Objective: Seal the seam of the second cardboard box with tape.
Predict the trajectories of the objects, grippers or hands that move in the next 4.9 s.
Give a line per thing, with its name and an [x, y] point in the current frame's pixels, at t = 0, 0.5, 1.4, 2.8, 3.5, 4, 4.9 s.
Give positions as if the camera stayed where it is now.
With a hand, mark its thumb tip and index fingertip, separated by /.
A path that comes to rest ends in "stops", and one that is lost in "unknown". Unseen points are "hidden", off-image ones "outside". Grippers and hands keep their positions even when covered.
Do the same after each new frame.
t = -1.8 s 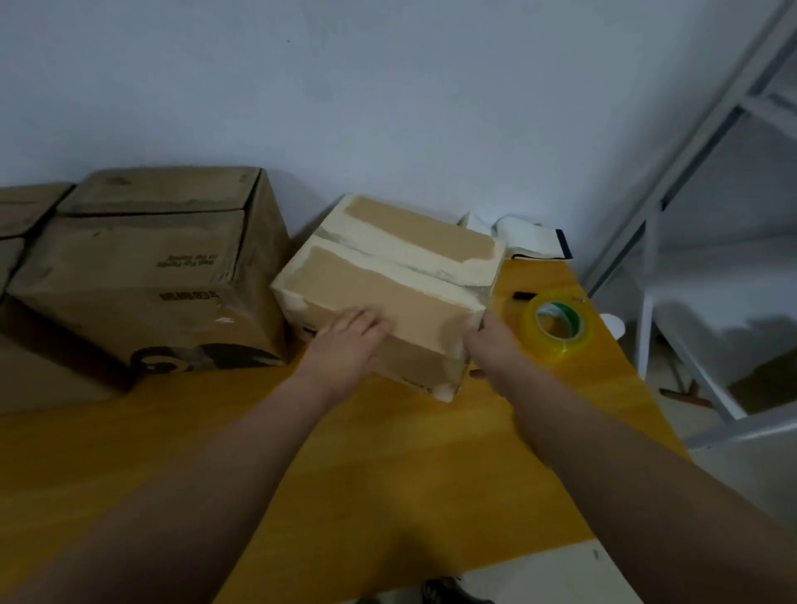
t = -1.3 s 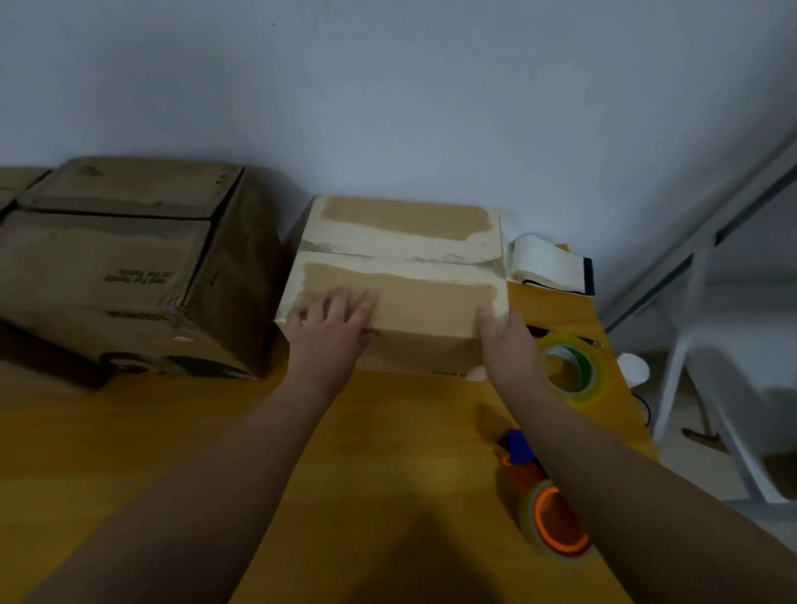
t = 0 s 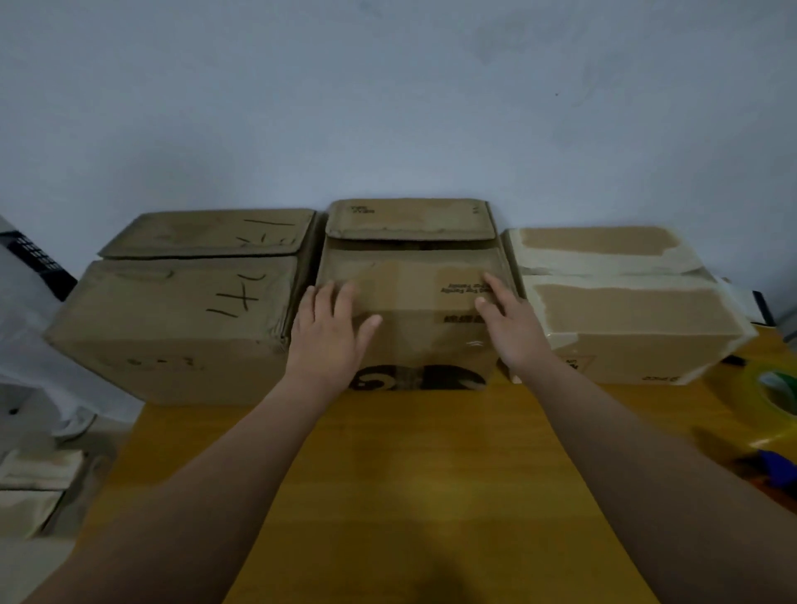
brown cardboard box with black print: [413, 290] [435, 361] [653, 537] [719, 530] [675, 519] [673, 507] [688, 534]
orange and blue tape dispenser: [772, 476] [772, 476] [772, 476] outside [582, 348] [578, 342] [665, 393]
left hand: [375, 315]/[348, 283] [406, 380]/[358, 342] outside/[574, 524] outside [611, 534]/[534, 413] [590, 490]/[525, 396] [608, 368]/[618, 419]
right hand: [480, 292]/[485, 268] [526, 369]/[556, 321] outside outside [622, 371]/[615, 358] [600, 360]/[590, 344] [706, 433]/[726, 353]

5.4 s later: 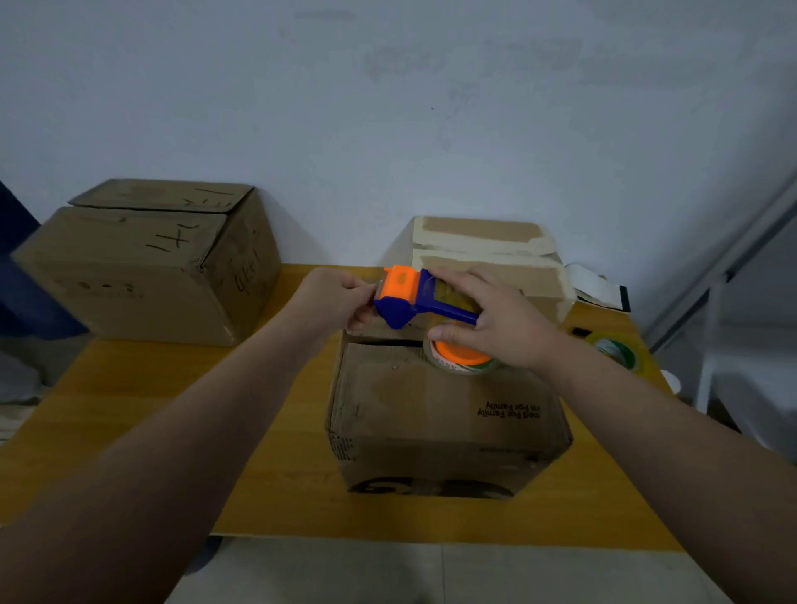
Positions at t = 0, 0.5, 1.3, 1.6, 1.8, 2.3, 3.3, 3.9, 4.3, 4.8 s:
brown cardboard box with black print: [446, 390] [446, 390] [446, 390] [446, 390] [446, 390] [446, 390] [452, 378] stops
orange and blue tape dispenser: [438, 314] [462, 319] [444, 327] [444, 328] [443, 327] [445, 328] [467, 323] [461, 330] [550, 320] [551, 327]
left hand: [378, 285]/[379, 302] [309, 299]/[294, 320] [310, 321]/[285, 346] [335, 330]/[321, 356] [337, 330]/[310, 373] [320, 322]/[287, 311] [425, 428]/[387, 314] [412, 388]/[397, 295] [411, 385]/[396, 295] [461, 375]/[429, 299]
right hand: [428, 328]/[426, 260] [448, 314]/[443, 265] [437, 329]/[424, 278] [437, 330]/[426, 279] [437, 329]/[426, 278] [435, 334]/[431, 280] [433, 295]/[418, 274] [423, 330]/[410, 305] [539, 343]/[506, 291] [532, 348]/[504, 294]

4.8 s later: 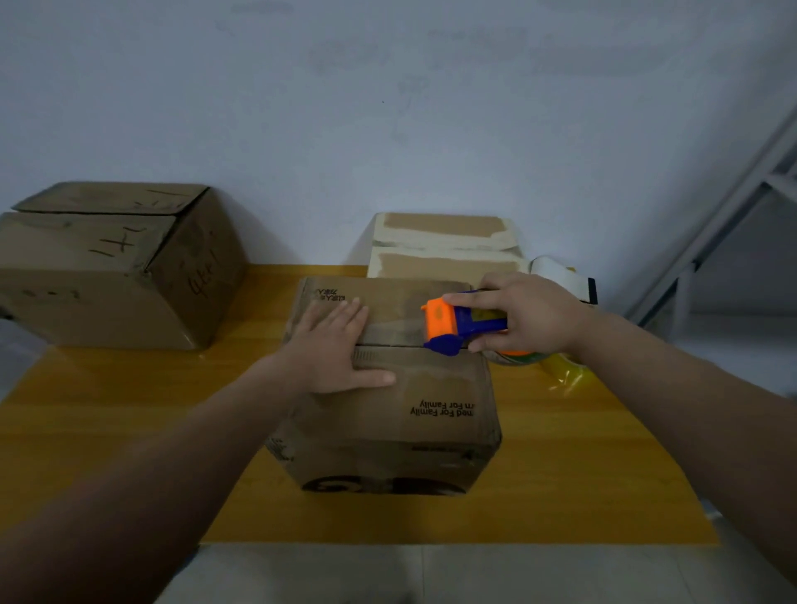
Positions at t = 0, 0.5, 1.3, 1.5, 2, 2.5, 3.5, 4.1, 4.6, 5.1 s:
orange and blue tape dispenser: [482, 325] [544, 309] [582, 325] [573, 329] [592, 351] [554, 371] [510, 405] [513, 412] stops
left hand: [396, 377]/[372, 299] [433, 377]/[412, 298] [493, 353]/[475, 293] [475, 346]/[464, 293] [475, 339]/[463, 292] [476, 339]/[466, 292] [482, 338]/[458, 293] [485, 338]/[461, 292] [484, 350]/[458, 296] [466, 356]/[439, 297]
right hand: [469, 347]/[442, 291] [530, 332]/[494, 277] [556, 339]/[529, 286] [549, 350]/[522, 293] [555, 362]/[524, 320] [519, 377]/[502, 349] [503, 394]/[508, 396] [504, 329]/[524, 306] [494, 341]/[518, 326] [477, 316]/[459, 328]

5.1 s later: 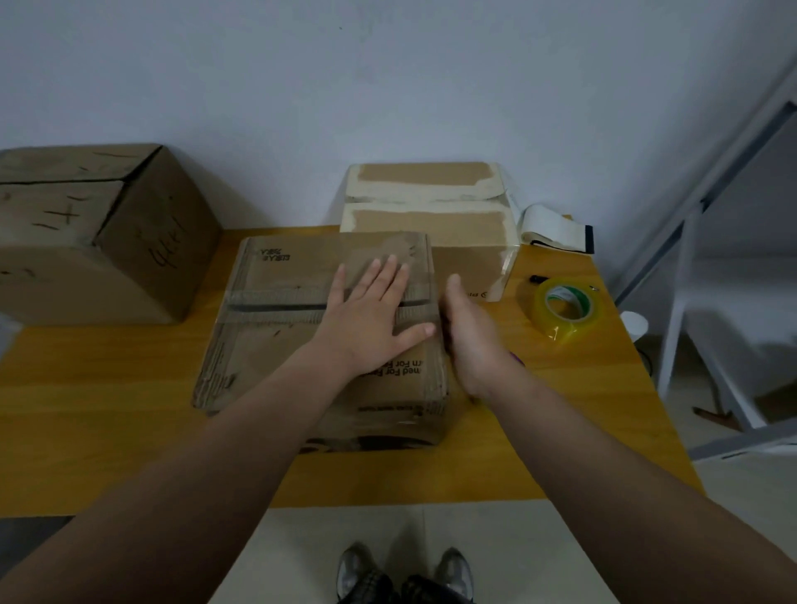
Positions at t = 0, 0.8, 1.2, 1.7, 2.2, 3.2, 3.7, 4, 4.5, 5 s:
brown cardboard box with black print: [327, 339] [327, 339] [327, 339] [327, 339] [340, 343] [298, 399] [316, 393] [311, 386] [318, 376] [318, 376]
left hand: [434, 321]/[407, 257] [345, 403]/[325, 292] [324, 352]/[310, 288] [299, 324]/[281, 285] [305, 323]/[272, 280] [332, 459]/[354, 397] [322, 461]/[338, 400] [367, 449]/[340, 417] [466, 350]/[447, 340] [466, 404]/[451, 356]
right hand: [447, 276]/[434, 289] [309, 252]/[350, 229] [314, 257]/[354, 222] [308, 258]/[351, 222] [377, 258]/[402, 226] [378, 374]/[440, 340] [386, 399]/[439, 356] [416, 393]/[422, 374] [504, 377]/[510, 344] [497, 380]/[511, 358]

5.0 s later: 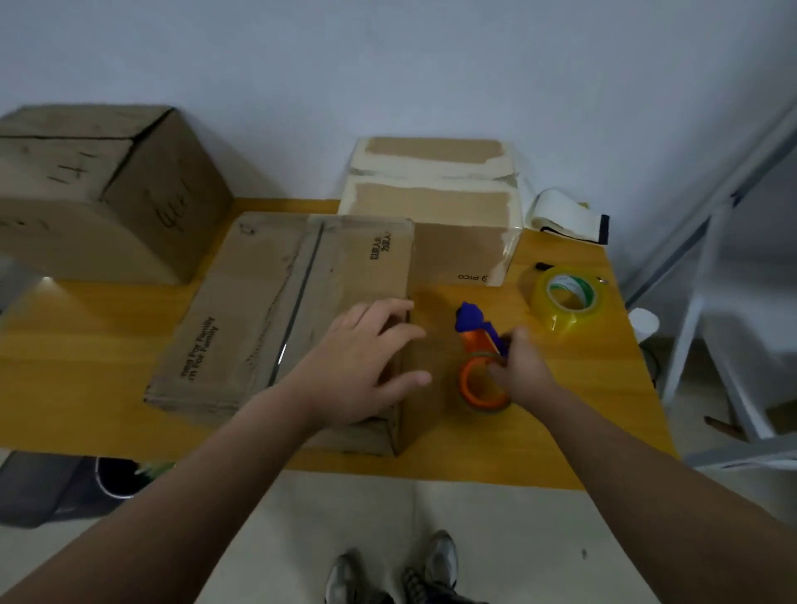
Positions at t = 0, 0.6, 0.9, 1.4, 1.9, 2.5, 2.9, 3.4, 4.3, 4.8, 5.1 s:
orange and blue tape dispenser: [483, 359] [414, 320] [265, 344] [277, 380] [263, 388] [263, 386] [265, 386] [265, 381] [265, 392] stops
left hand: [432, 375]/[428, 329] [238, 243]/[348, 312] [197, 305]/[202, 325] [103, 343]/[95, 369] [105, 362]/[90, 388] [180, 380]/[167, 404] [188, 382]/[196, 418] [129, 370]/[160, 360] [204, 401]/[206, 337] [189, 404]/[202, 366] [195, 420]/[209, 365]
right hand: [484, 362]/[500, 341] [412, 358]/[417, 258] [270, 380]/[233, 253] [260, 402]/[215, 323] [241, 402]/[195, 332] [238, 398]/[202, 333] stops

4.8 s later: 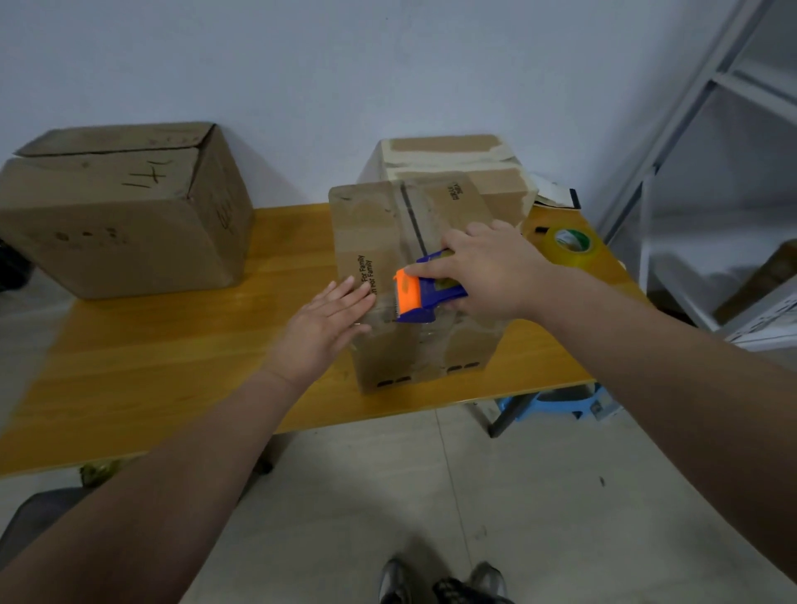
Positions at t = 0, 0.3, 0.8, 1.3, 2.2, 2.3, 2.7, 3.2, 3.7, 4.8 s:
orange and blue tape dispenser: [445, 290] [444, 288] [439, 287] [548, 264] [544, 269] [545, 268] [558, 264] [612, 264] [619, 263] [565, 295]
left hand: [368, 324]/[369, 294] [366, 342]/[370, 296] [372, 307]/[375, 262] [365, 305]/[369, 263] [452, 316]/[455, 261] [469, 310]/[471, 258] [482, 292]/[473, 254] [503, 299]/[479, 247] [522, 282]/[523, 240] [530, 282]/[519, 245]
right hand: [433, 297]/[396, 253] [434, 296]/[397, 253] [427, 305]/[389, 252] [538, 284]/[501, 233] [521, 278]/[480, 249] [521, 277]/[480, 247] [553, 282]/[512, 234] [601, 286]/[571, 237] [613, 282]/[584, 233] [553, 297]/[533, 282]

